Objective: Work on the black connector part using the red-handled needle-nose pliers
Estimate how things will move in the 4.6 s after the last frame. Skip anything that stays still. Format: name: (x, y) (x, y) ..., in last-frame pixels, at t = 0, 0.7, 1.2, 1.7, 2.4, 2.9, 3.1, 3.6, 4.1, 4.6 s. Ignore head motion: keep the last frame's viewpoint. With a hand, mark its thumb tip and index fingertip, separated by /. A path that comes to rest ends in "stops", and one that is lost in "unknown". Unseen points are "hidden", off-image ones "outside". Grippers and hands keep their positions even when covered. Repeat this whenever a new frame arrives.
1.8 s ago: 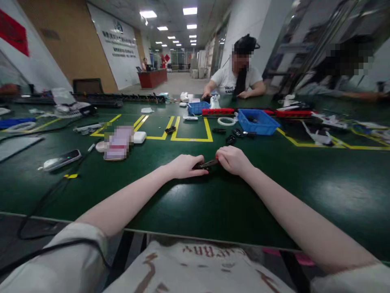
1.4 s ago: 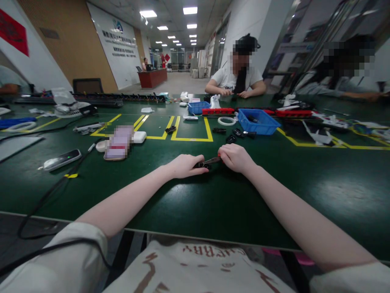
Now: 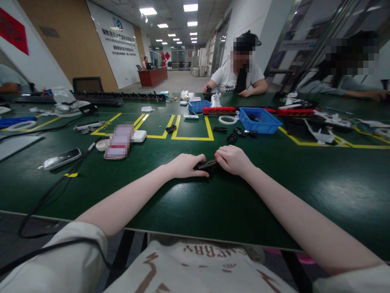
right hand: (212, 161)/(211, 154) (212, 161)/(211, 153) (212, 160)/(216, 159) (218, 155)/(220, 162) (219, 154)/(220, 163) (218, 155)/(219, 162) (218, 156)/(219, 163) (218, 156)/(220, 161) (219, 154)/(220, 160) (216, 156)/(221, 163)

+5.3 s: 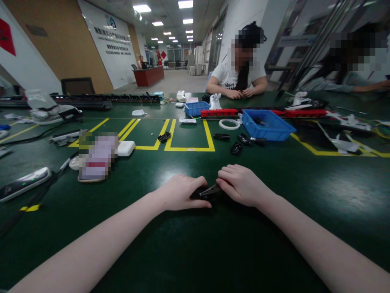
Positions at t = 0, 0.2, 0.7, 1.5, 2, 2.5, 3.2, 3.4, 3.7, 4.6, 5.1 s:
red-handled needle-nose pliers: (219, 186) (219, 187) (219, 187) (217, 190) (220, 187) (220, 186) (219, 188) (218, 189) (218, 189) (226, 172) (230, 174)
left hand: (210, 207)/(204, 190) (210, 207)/(203, 190) (211, 207)/(204, 191) (210, 206)/(203, 193) (210, 206)/(204, 192) (210, 205)/(203, 193) (210, 206)/(203, 193) (210, 205)/(203, 193) (209, 205)/(204, 192) (207, 194)/(208, 180) (201, 191)/(202, 179)
right hand: (216, 179)/(225, 187) (216, 180)/(224, 187) (217, 179)/(224, 186) (214, 182)/(222, 187) (217, 180)/(224, 184) (217, 179)/(224, 184) (216, 181)/(222, 187) (215, 181)/(222, 187) (214, 181)/(221, 188) (223, 164)/(229, 171) (228, 166)/(229, 169)

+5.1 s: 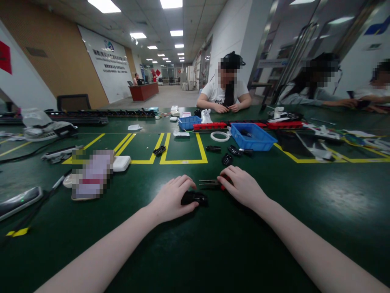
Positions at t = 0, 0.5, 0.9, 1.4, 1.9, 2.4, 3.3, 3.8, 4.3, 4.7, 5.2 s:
red-handled needle-nose pliers: (221, 184) (226, 185) (227, 187) (229, 190) (226, 189) (233, 181) (237, 183) (234, 188) (231, 189) (234, 195) (231, 202)
left hand: (195, 203)/(195, 191) (196, 202)/(194, 196) (195, 199)/(197, 192) (193, 199)/(200, 193) (193, 199)/(199, 193) (194, 197)/(199, 193) (194, 197)/(195, 191) (198, 201)/(197, 189) (199, 199)/(197, 188) (201, 200)/(196, 194) (204, 209)/(200, 197)
right hand: (218, 177)/(220, 179) (225, 189)/(221, 177) (233, 194)/(229, 173) (239, 199)/(234, 176) (238, 196)/(235, 172) (240, 192)/(251, 160) (244, 178)/(242, 171) (243, 181)/(239, 177) (239, 188)/(244, 172) (242, 194)/(247, 179) (240, 202)/(244, 184)

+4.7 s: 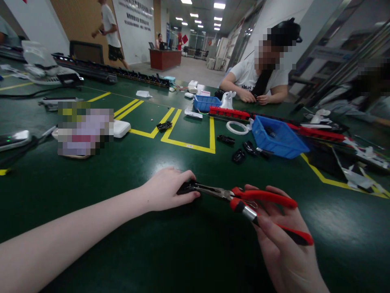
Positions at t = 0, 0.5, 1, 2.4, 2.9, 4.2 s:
red-handled needle-nose pliers: (242, 201) (235, 208) (232, 207) (235, 204) (235, 208) (236, 205)
black plastic connector part: (188, 189) (191, 195) stops
left hand: (198, 193)/(194, 184) (198, 203)/(197, 189) (198, 202)/(197, 189) (200, 203)/(202, 185) (200, 202)/(202, 187) (202, 205)/(203, 189)
right hand: (257, 206)/(266, 187) (249, 214)/(258, 192) (247, 209)/(256, 193) (254, 205)/(256, 191) (250, 217)/(260, 198) (255, 206)/(258, 190)

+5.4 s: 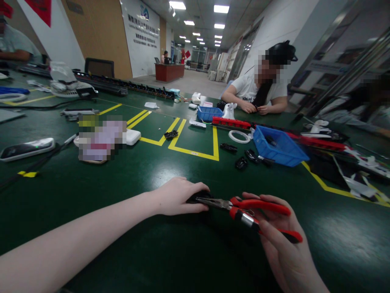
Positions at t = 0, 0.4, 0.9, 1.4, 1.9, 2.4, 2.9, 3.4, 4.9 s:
left hand: (207, 209)/(209, 193) (201, 212)/(212, 197) (207, 214)/(199, 199) stops
right hand: (257, 211)/(262, 197) (258, 201)/(253, 192) (259, 202)/(258, 189) (254, 203)/(253, 188) (257, 201)/(252, 189) (257, 199)/(253, 189) (261, 200)/(258, 190) (259, 201)/(255, 191) (258, 201)/(253, 188)

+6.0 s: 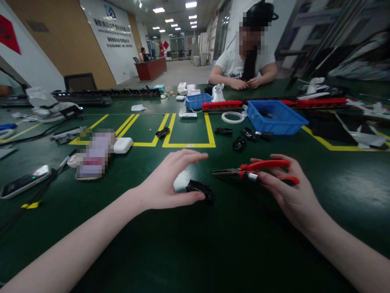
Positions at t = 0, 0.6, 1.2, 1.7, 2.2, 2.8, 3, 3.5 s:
red-handled needle-nose pliers: (250, 172) (236, 169) (237, 172) (235, 170) (237, 167) (237, 170) stops
black plastic connector part: (200, 191) (200, 191) (200, 191) (202, 188) (205, 179) (204, 178) stops
right hand: (259, 169)/(271, 155) (242, 182)/(254, 162) (242, 184)/(248, 161) (238, 182)/(242, 159) (241, 174)/(239, 161) (239, 174)/(239, 162) (239, 174)/(238, 161) (241, 176)/(236, 161)

